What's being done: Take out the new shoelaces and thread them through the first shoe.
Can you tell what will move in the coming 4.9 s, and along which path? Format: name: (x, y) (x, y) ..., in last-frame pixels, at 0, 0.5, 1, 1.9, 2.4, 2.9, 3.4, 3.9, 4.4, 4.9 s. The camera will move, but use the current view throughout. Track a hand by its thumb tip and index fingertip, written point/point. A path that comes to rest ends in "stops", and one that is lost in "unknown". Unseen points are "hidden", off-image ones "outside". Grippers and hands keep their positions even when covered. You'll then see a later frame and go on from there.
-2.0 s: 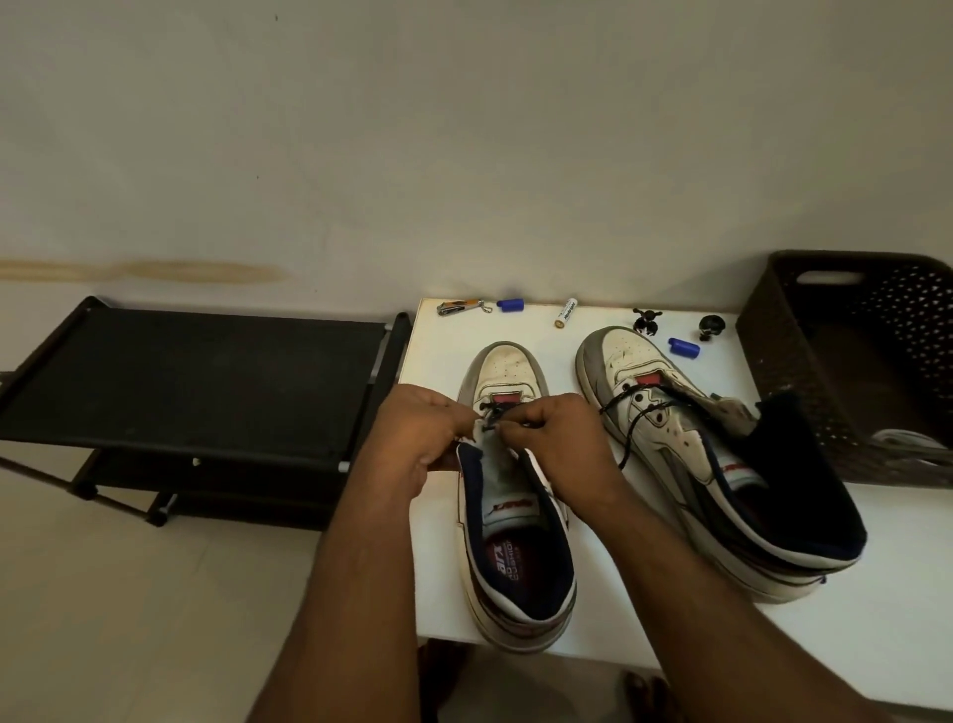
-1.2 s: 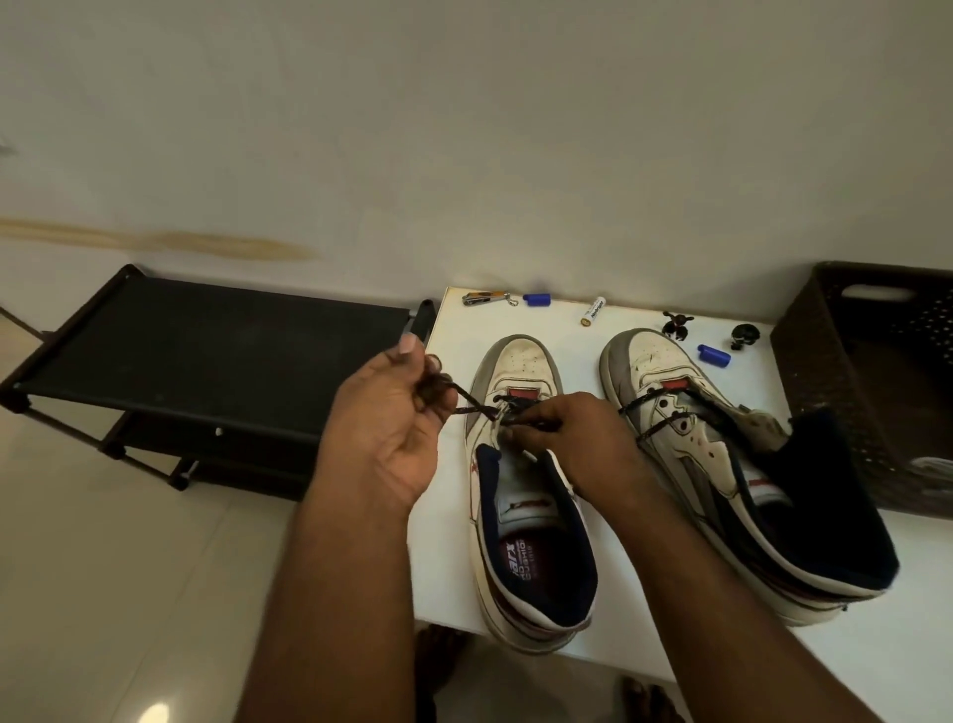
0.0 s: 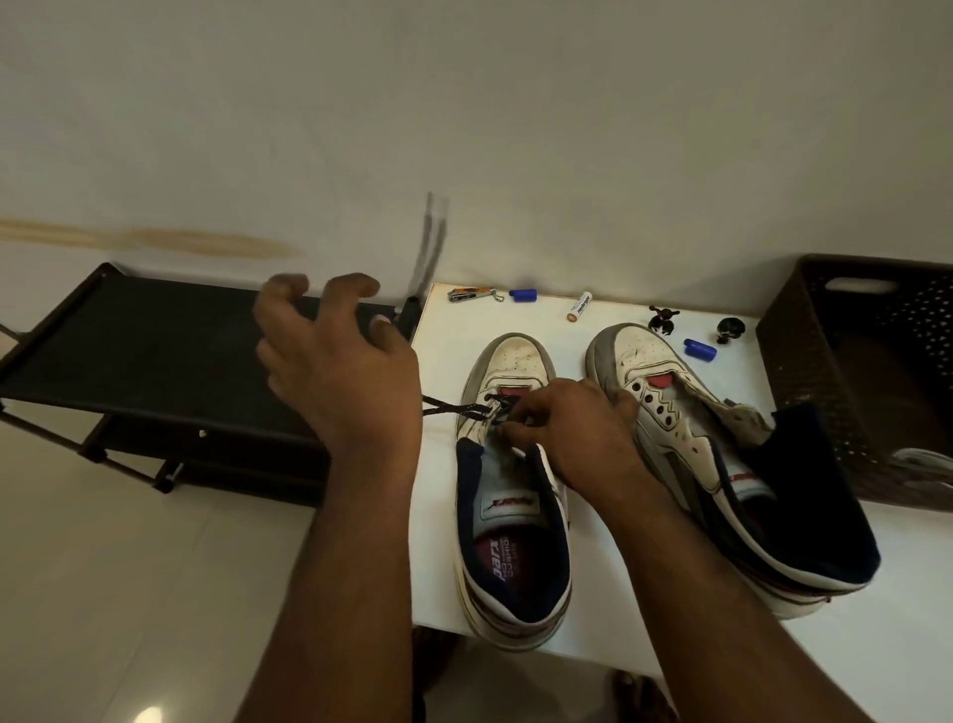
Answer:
black shoelace: (485, 408) (493, 407) (492, 404) (515, 397) (510, 397) (528, 396) (529, 390) (523, 394) (529, 395) (529, 399)
left hand: (378, 316)/(359, 280) (476, 418)/(470, 418) (359, 344)/(360, 294) (469, 389)/(465, 394) (452, 404)/(450, 397) (547, 357)/(566, 304) (535, 335)/(539, 274) (451, 317)/(431, 251) (526, 366)/(533, 311) (517, 393)/(514, 396)
right hand: (501, 414)/(510, 412) (498, 410)/(507, 411) (513, 417)/(521, 383) (538, 403)/(546, 412) (537, 403)/(537, 407) (515, 387)/(505, 345) (549, 340)/(564, 348) (557, 342)/(560, 340) (548, 347)/(542, 342) (517, 406)/(547, 416)

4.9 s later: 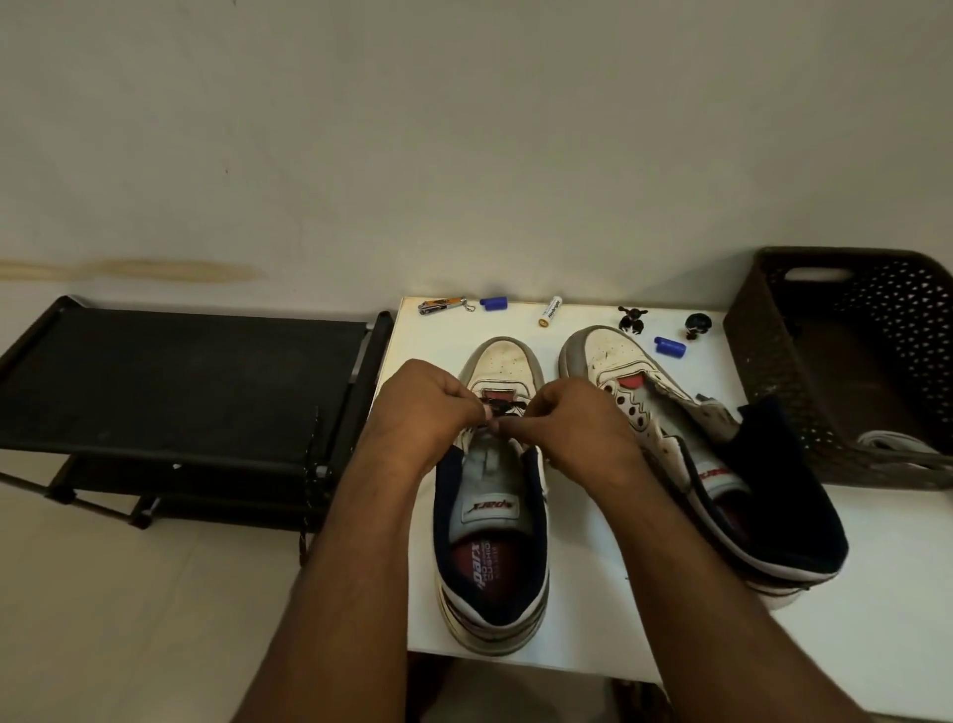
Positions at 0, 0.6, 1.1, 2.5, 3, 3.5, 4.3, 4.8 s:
black shoelace: (502, 410) (491, 405) (493, 411) (479, 415) (480, 417) (482, 413) (513, 408) (507, 412)
left hand: (490, 405)/(487, 408) (493, 422)/(488, 425) (488, 435)/(487, 422) (437, 437)/(436, 432) (452, 441)/(424, 406) (455, 430)/(444, 435) (465, 309)/(516, 386) (478, 354)/(487, 366)
right hand: (491, 418)/(522, 425) (519, 418)/(530, 446) (509, 417)/(505, 425) (589, 337)/(580, 343) (542, 376)/(531, 371) (514, 408)/(496, 401) (545, 304)/(532, 278) (656, 297)/(652, 281)

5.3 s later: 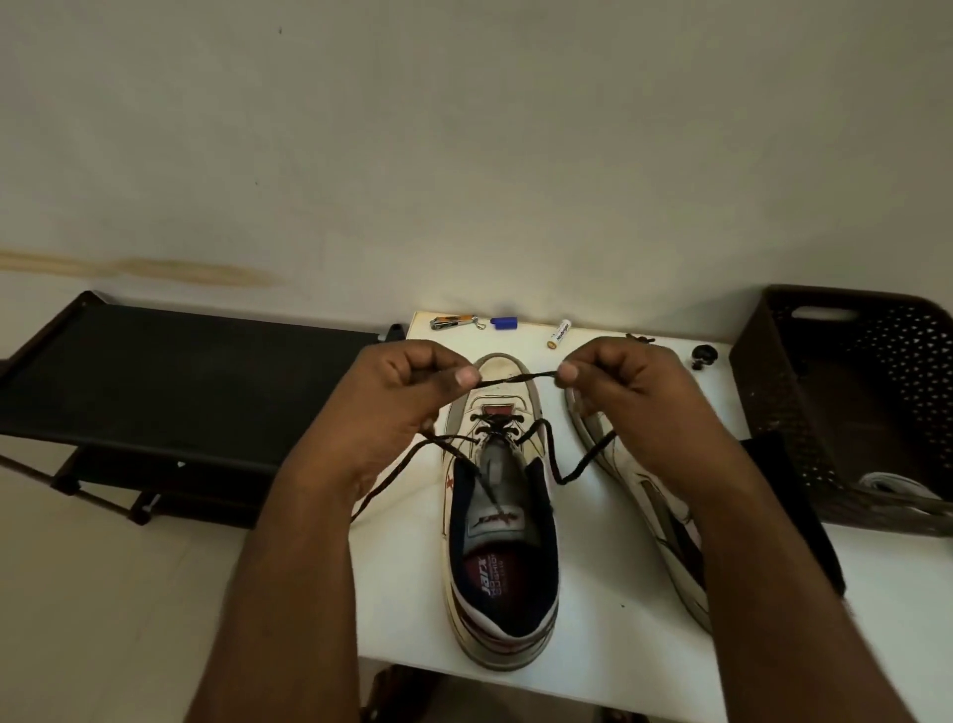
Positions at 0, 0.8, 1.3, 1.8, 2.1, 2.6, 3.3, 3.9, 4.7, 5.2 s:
black shoelace: (499, 425) (498, 428) (494, 424) (486, 419) (485, 418) (484, 417) (478, 429) (460, 433) (462, 436) (481, 422)
left hand: (470, 373)/(478, 378) (497, 395)/(487, 386) (478, 450)/(465, 460) (462, 449)/(462, 449) (461, 449)/(461, 448) (463, 451)/(467, 446) (451, 440)/(471, 442) (264, 366)/(264, 356) (251, 386)/(257, 371) (449, 446)/(465, 438)
right hand: (561, 366)/(557, 383) (504, 407)/(495, 369) (518, 420)/(513, 419) (489, 439)/(481, 428) (486, 438)/(479, 426) (479, 443)/(473, 433) (477, 442)/(470, 422) (477, 445)/(473, 424) (484, 444)/(475, 436) (487, 439)/(476, 423)

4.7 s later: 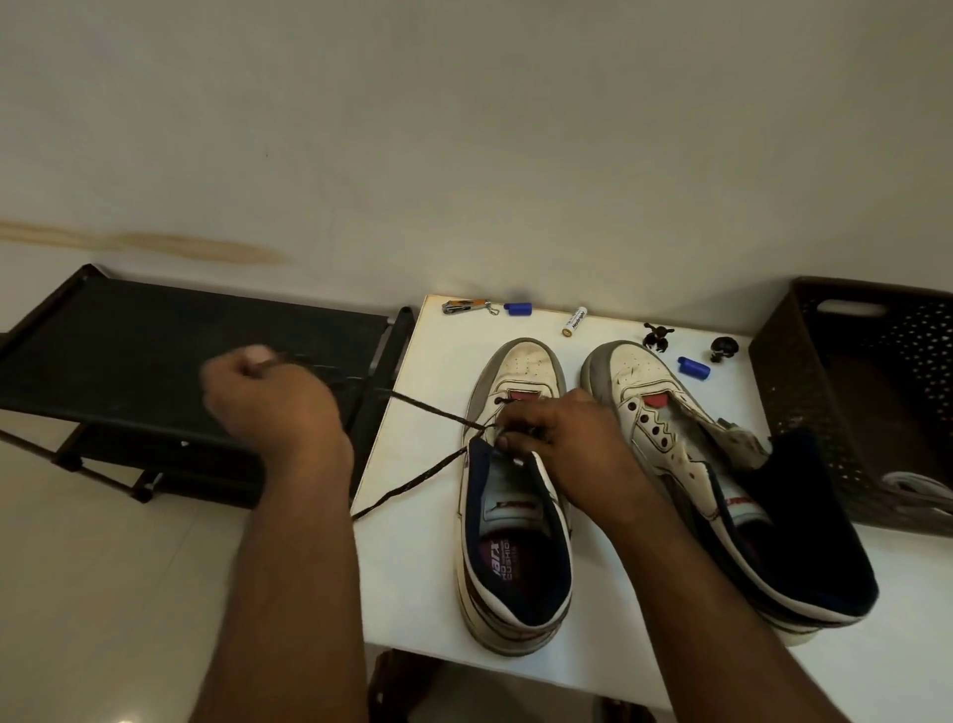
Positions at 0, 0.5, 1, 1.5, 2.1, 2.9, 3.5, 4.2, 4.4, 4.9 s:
white and navy sneaker: (512, 495) (512, 495) (517, 495) (522, 494) (528, 492) stops
black shoelace: (476, 425) (496, 411) (513, 418) (530, 413) (530, 412) stops
left hand: (261, 368)/(266, 352) (464, 435)/(479, 426) (414, 499)/(422, 483) (488, 443)/(499, 448) (472, 442)/(471, 466) (482, 449)/(503, 449) (558, 330)/(574, 376) (511, 339)/(507, 278) (531, 362)/(540, 346) (390, 332)/(382, 298)
right hand: (500, 434)/(490, 425) (502, 429)/(491, 411) (535, 419)/(518, 377) (514, 435)/(550, 447) (548, 431)/(551, 433) (546, 421)/(546, 426) (556, 380)/(594, 277) (546, 364)/(551, 364) (571, 357)/(575, 353) (569, 360)/(575, 347)

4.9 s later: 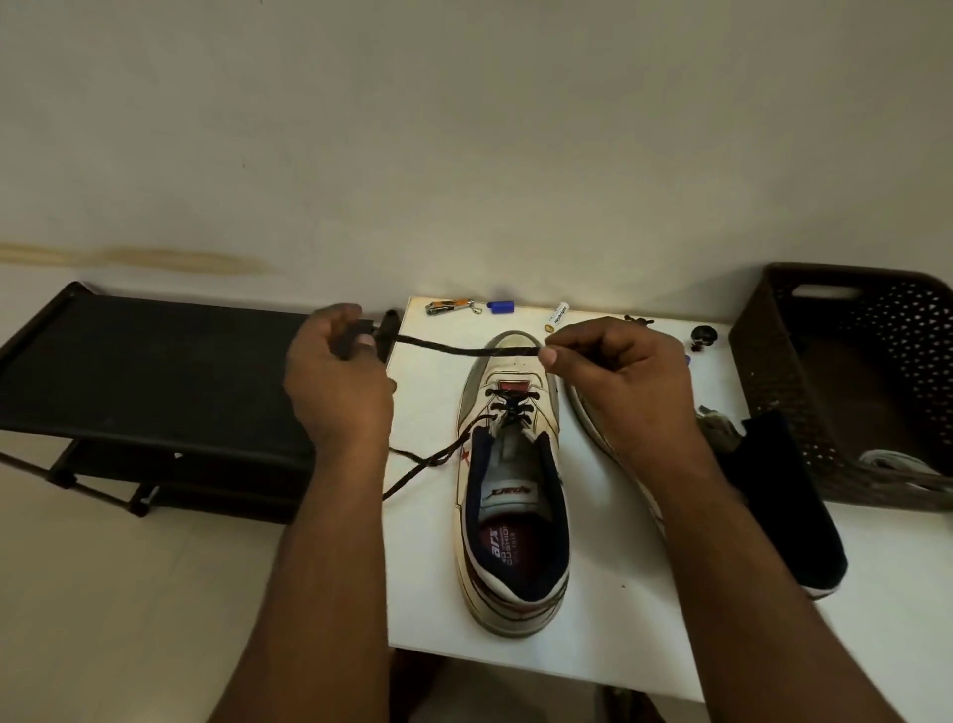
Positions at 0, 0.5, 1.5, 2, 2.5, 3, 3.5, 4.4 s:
left hand: (367, 333)/(358, 301) (516, 391)/(519, 343) (504, 420)/(499, 417) (498, 409)/(498, 410) (496, 413)/(494, 412) (508, 422)/(501, 417) (513, 423)/(527, 410) (495, 421)/(505, 400)
right hand: (540, 352)/(545, 339) (522, 370)/(520, 362) (530, 423)/(527, 420) (522, 416)/(534, 405) (521, 413)/(534, 406) (532, 422)/(523, 405) (537, 419)/(519, 412) (548, 436)/(528, 426)

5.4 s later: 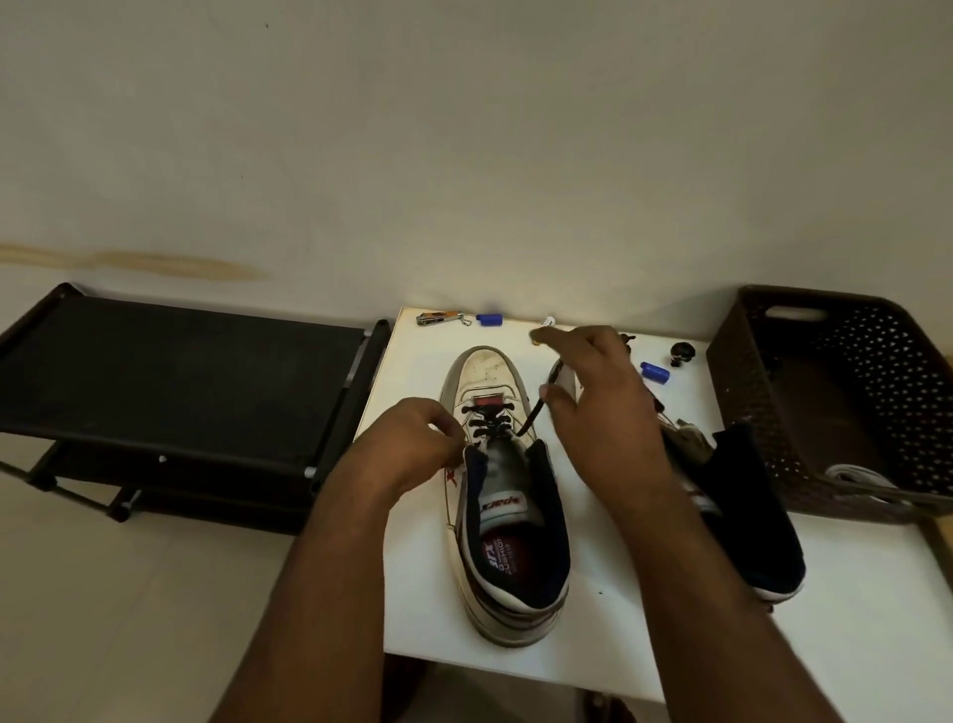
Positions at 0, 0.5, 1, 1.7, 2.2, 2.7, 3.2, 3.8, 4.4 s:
white and navy sneaker: (505, 493) (491, 491) (474, 484) (474, 484) (475, 484) (497, 472) (503, 473) (496, 473) (494, 472)
black shoelace: (493, 419) (483, 422) (499, 421) (488, 418) (478, 411) (488, 401) (487, 394) (482, 399) (470, 413)
left hand: (460, 450)/(464, 437) (449, 412)/(445, 425) (522, 360)/(514, 361) (504, 373)/(500, 375) (464, 428)/(458, 436) (457, 439)/(462, 430) (459, 430)/(466, 424) (451, 428)/(463, 426) (378, 418)/(395, 408)
right hand: (550, 382)/(535, 332) (529, 429)/(508, 428) (594, 315)/(552, 299) (513, 376)/(503, 364) (487, 421)/(481, 417) (481, 425)/(474, 422) (480, 425)/(468, 427) (474, 425)/(467, 423) (478, 425)/(482, 408)

